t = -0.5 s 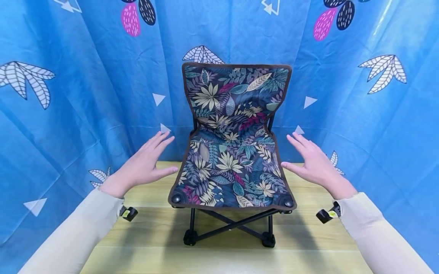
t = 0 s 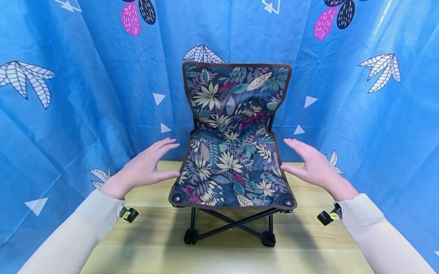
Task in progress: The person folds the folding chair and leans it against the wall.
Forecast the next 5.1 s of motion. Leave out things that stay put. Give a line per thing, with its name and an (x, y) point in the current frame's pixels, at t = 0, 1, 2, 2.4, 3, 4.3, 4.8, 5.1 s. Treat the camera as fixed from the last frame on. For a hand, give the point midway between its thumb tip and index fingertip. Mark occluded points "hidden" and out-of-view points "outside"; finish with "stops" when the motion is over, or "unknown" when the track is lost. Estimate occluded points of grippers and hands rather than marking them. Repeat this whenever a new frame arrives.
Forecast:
left hand: (176, 159) (181, 168) (184, 178) (184, 183) (181, 188) (179, 201) stops
right hand: (281, 154) (277, 164) (272, 176) (271, 181) (272, 186) (276, 205) (276, 210) (277, 209)

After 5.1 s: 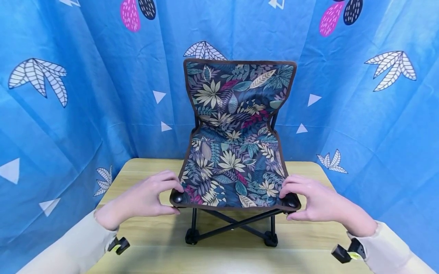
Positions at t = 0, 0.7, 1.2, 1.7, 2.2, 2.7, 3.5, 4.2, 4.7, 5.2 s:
left hand: (178, 205) (179, 204) (180, 204) (180, 204) (180, 204) (182, 204) (183, 200) (183, 197) (186, 195) (188, 192)
right hand: (280, 211) (283, 208) (284, 208) (286, 209) (287, 209) (287, 209) (284, 205) (282, 201) (282, 198) (281, 195)

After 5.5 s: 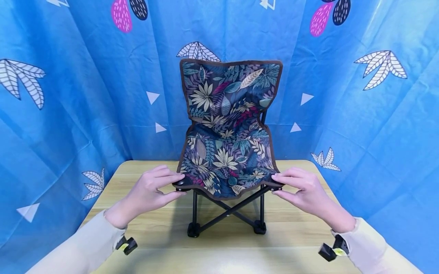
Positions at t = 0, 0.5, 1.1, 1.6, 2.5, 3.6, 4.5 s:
left hand: (183, 186) (185, 183) (189, 181) (192, 179) (195, 176) (198, 172) (202, 170)
right hand: (270, 186) (269, 183) (268, 180) (268, 178) (264, 175) (260, 171) (257, 168)

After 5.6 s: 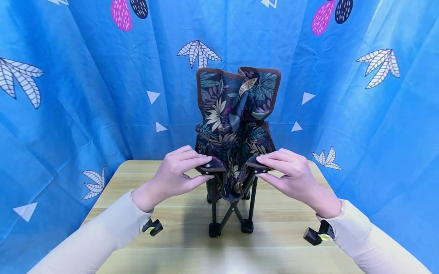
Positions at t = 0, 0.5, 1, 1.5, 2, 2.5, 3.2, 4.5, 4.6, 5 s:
left hand: (209, 168) (211, 168) (214, 168) (217, 167) (221, 168) (224, 165) (223, 164) (216, 169) stops
right hand: (255, 167) (255, 167) (254, 166) (252, 166) (248, 167) (245, 164) (242, 162) (255, 167) stops

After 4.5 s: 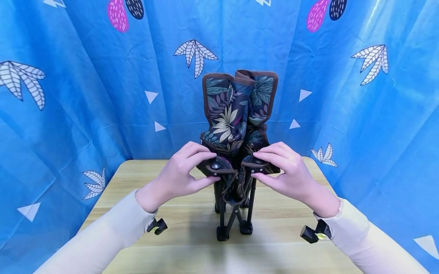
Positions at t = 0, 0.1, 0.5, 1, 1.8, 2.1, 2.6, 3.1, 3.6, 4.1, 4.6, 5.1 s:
left hand: (213, 168) (213, 169) (212, 169) (206, 170) (202, 188) (204, 197) (210, 207) (214, 213) (218, 217) (219, 224) (221, 230) (222, 228)
right hand: (251, 165) (251, 166) (253, 167) (258, 164) (268, 180) (263, 188) (255, 201) (254, 202) (253, 204) (249, 215) (246, 223) (245, 222)

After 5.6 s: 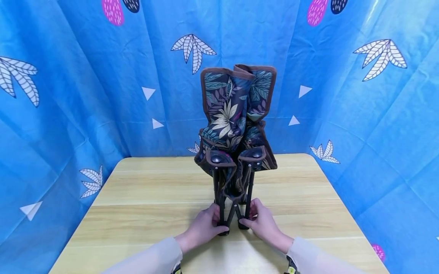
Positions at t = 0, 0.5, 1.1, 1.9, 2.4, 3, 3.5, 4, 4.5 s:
leaf-patterned folding chair: (235, 140) (232, 137) (230, 134) (230, 129) (230, 127) (230, 126) (230, 124) (230, 122) (229, 119)
left hand: (222, 223) (222, 217) (221, 210) (220, 202) (220, 198) (219, 195) (219, 191) (219, 187) (219, 182)
right hand: (241, 217) (238, 212) (236, 206) (235, 199) (235, 196) (234, 193) (233, 189) (233, 185) (233, 180)

